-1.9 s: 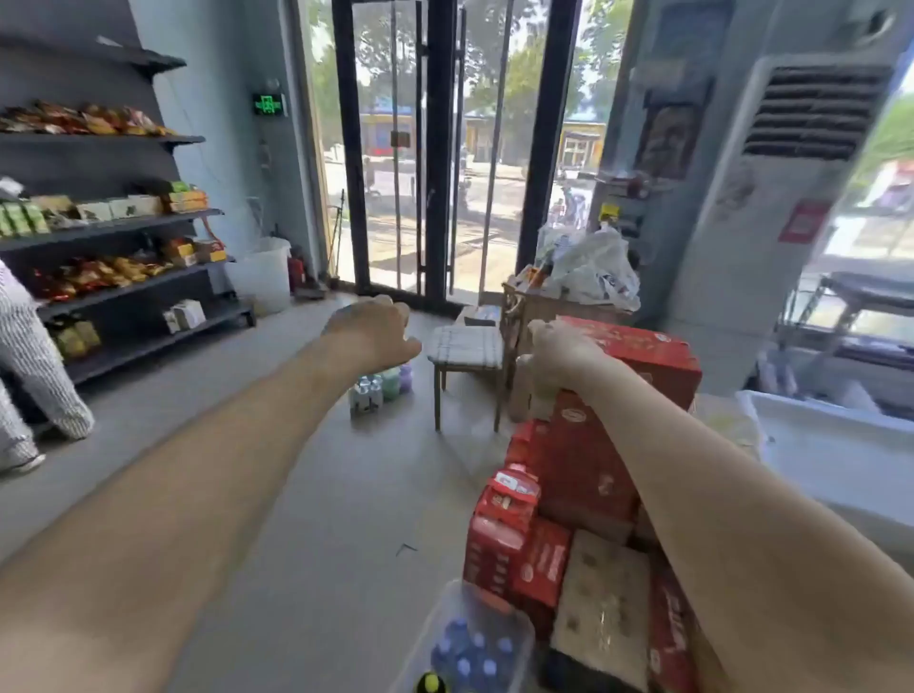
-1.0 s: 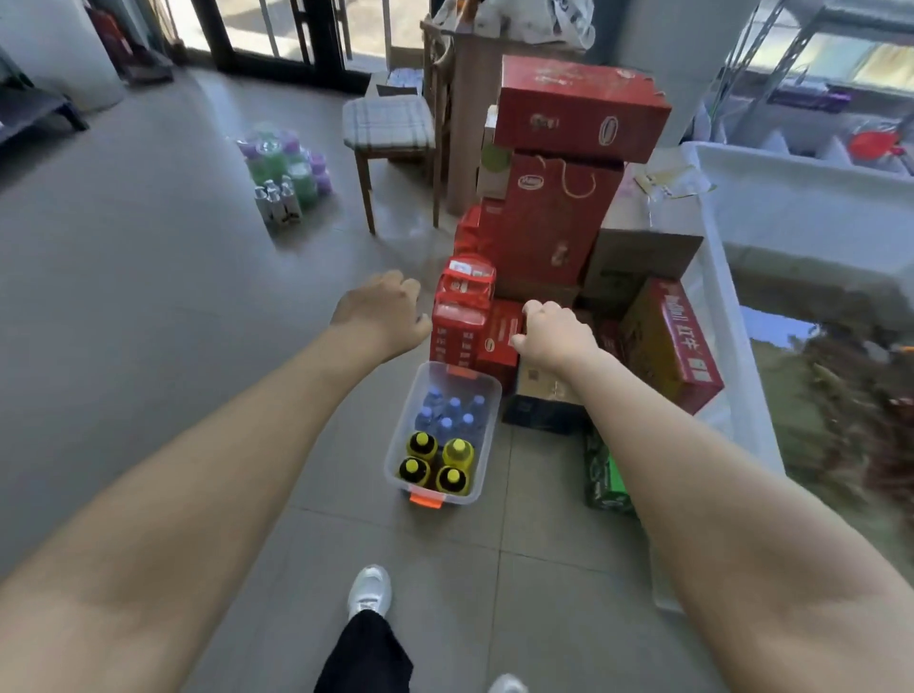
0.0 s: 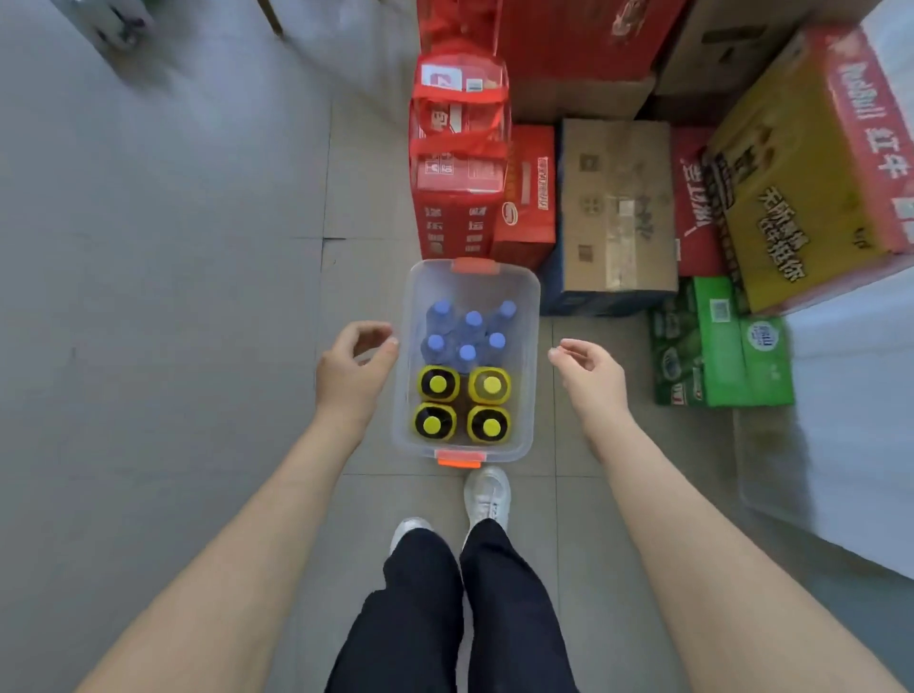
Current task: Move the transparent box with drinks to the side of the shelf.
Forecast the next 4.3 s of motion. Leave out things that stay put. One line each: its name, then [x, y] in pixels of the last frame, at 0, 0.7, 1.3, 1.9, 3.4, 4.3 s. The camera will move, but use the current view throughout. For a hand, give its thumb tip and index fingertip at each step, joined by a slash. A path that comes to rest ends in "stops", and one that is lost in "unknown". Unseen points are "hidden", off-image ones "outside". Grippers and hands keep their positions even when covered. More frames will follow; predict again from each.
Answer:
transparent plastic box with orange latches: [466, 361] [468, 353] [469, 351] [463, 353] outside hidden
left hand: [392, 338]/[393, 331] [406, 346]/[400, 344] [407, 327]/[402, 351] [396, 334]/[390, 359] unknown
right hand: [552, 350]/[556, 341] [528, 357]/[530, 363] [531, 340]/[533, 364] [525, 344]/[535, 368] unknown

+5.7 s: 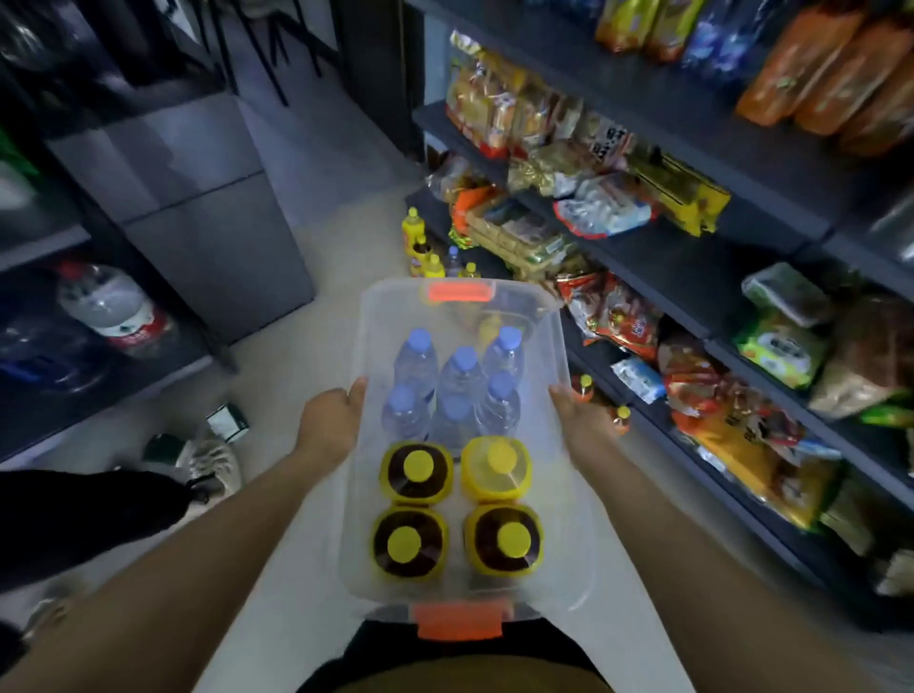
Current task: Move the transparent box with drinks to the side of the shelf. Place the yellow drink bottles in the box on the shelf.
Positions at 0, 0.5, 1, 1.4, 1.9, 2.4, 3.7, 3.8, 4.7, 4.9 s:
transparent plastic box with orange latches: [461, 450] [428, 290] [379, 254] [351, 280] [330, 314] [321, 316] stops
dark iced tea bottle with yellow label: [503, 540] [503, 540] [503, 540] [503, 540] [503, 540] [503, 540] [503, 540] [503, 540] [357, 337] [357, 336]
left hand: [359, 374]/[350, 422] [346, 263]/[348, 295] [312, 250]/[318, 274] [297, 286]/[306, 308] [285, 321]/[293, 336] [279, 328]/[286, 343] [292, 282]/[279, 285] [298, 284]/[285, 289] [318, 320]/[308, 324] [318, 319]/[309, 323]
right hand: [555, 385]/[556, 410] [477, 238]/[493, 263] [411, 217]/[427, 232] [376, 248]/[391, 253] [354, 287]/[369, 292] [345, 291]/[357, 294] [356, 295]/[359, 293] [358, 299]/[360, 297] [356, 339]/[355, 329] [356, 337]/[356, 328]

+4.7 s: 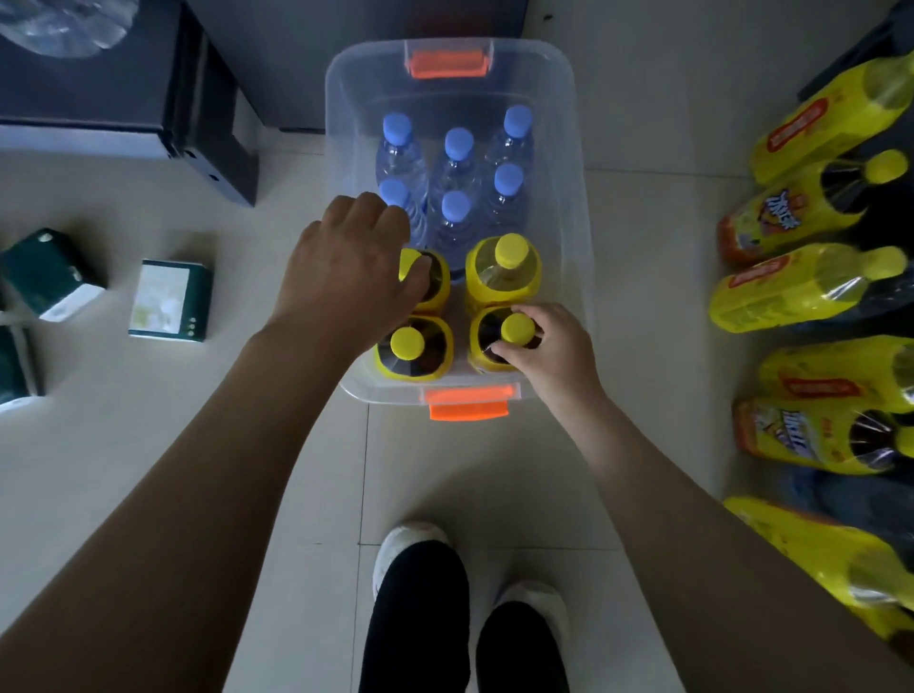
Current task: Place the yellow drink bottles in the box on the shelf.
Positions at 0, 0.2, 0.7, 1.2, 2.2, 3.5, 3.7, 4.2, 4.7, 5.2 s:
dark iced tea bottle with yellow label: [501, 340] [502, 337] [525, 329] hidden hidden hidden hidden hidden hidden hidden
left hand: [416, 259]/[386, 243] [424, 253]/[392, 239] [441, 130]/[413, 79] unknown
right hand: [495, 346]/[513, 312] [499, 341]/[515, 311] [527, 320]/[544, 289] unknown

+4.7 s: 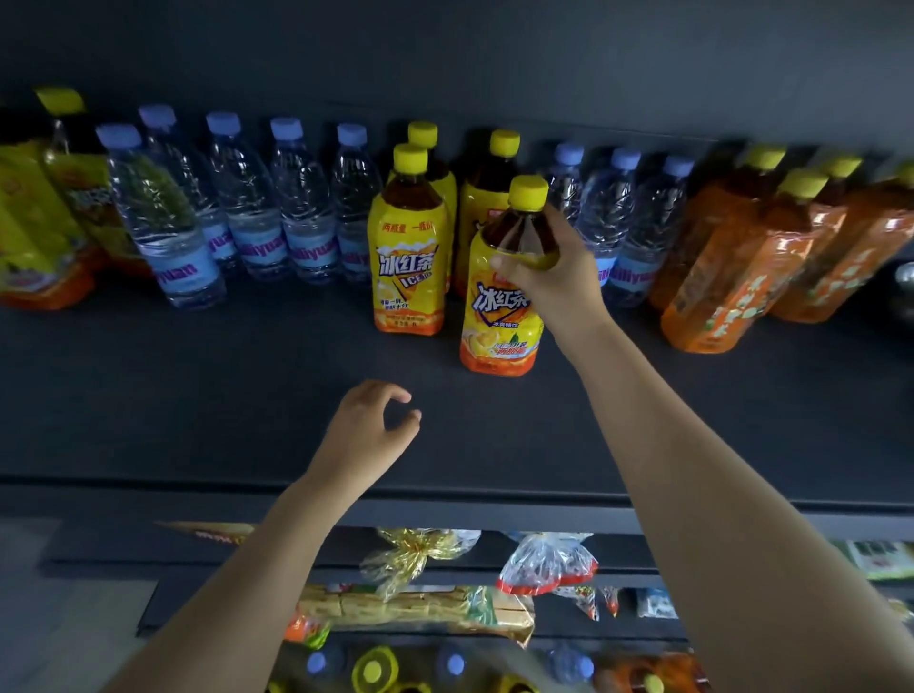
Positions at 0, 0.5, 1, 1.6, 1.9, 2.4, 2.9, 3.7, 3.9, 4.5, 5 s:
dark iced tea bottle with yellow label: [508, 283] [500, 268] [488, 248] [488, 253] [489, 261] stops
left hand: [415, 406]/[410, 391] [418, 427]/[408, 404] [419, 428]/[409, 405] [421, 424]/[410, 400] [412, 425]/[401, 405] [348, 542]/[329, 505] unknown
right hand: [484, 259]/[525, 209] [477, 252]/[521, 194] [469, 235]/[512, 176] [476, 265]/[521, 209] [487, 300]/[521, 261] [488, 339]/[500, 316] outside unknown

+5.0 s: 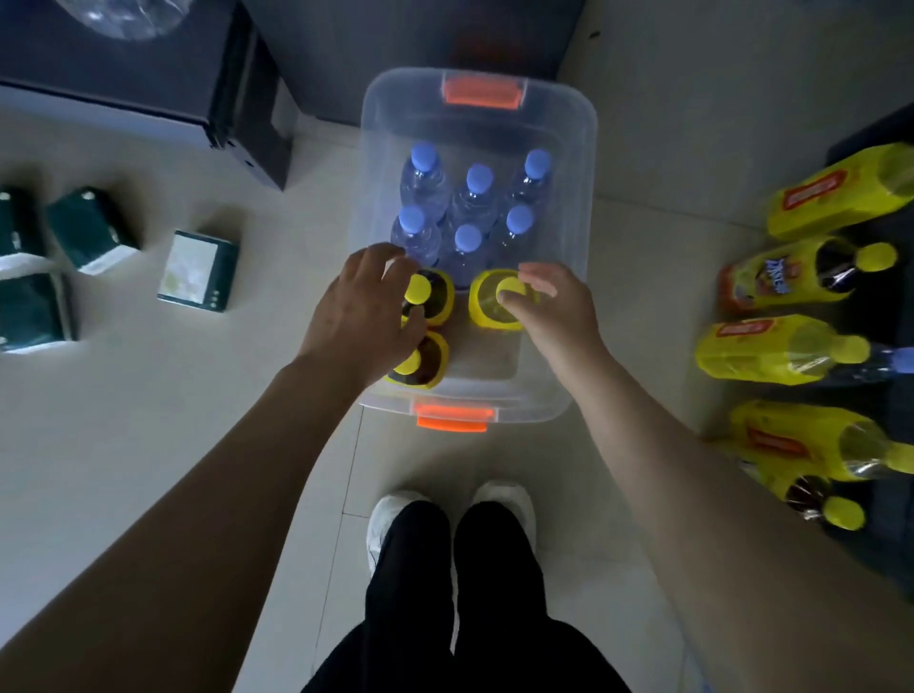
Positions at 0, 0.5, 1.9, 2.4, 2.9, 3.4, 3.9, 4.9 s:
left hand: [415, 310]/[408, 274] [430, 275]/[420, 246] unknown

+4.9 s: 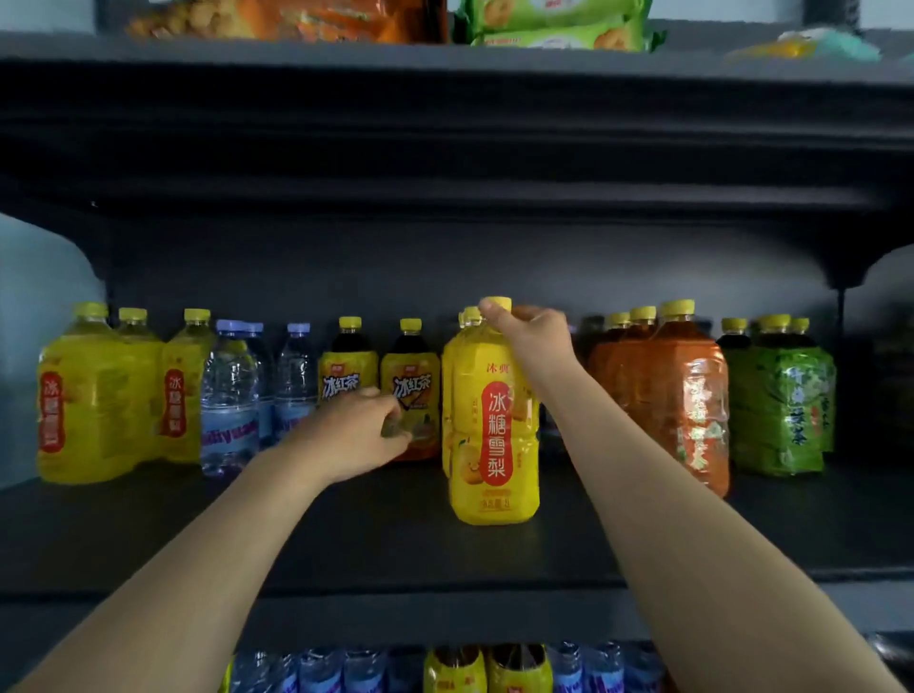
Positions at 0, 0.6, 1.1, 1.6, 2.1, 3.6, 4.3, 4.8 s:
left hand: [415, 429]/[405, 409] [414, 442]/[403, 430] [407, 447]/[395, 436] [395, 457]/[386, 445] [349, 481]/[334, 468] unknown
right hand: [480, 298]/[500, 308] [498, 372]/[515, 342] [482, 398]/[517, 344] [476, 394]/[518, 346] [495, 444]/[520, 418] unknown

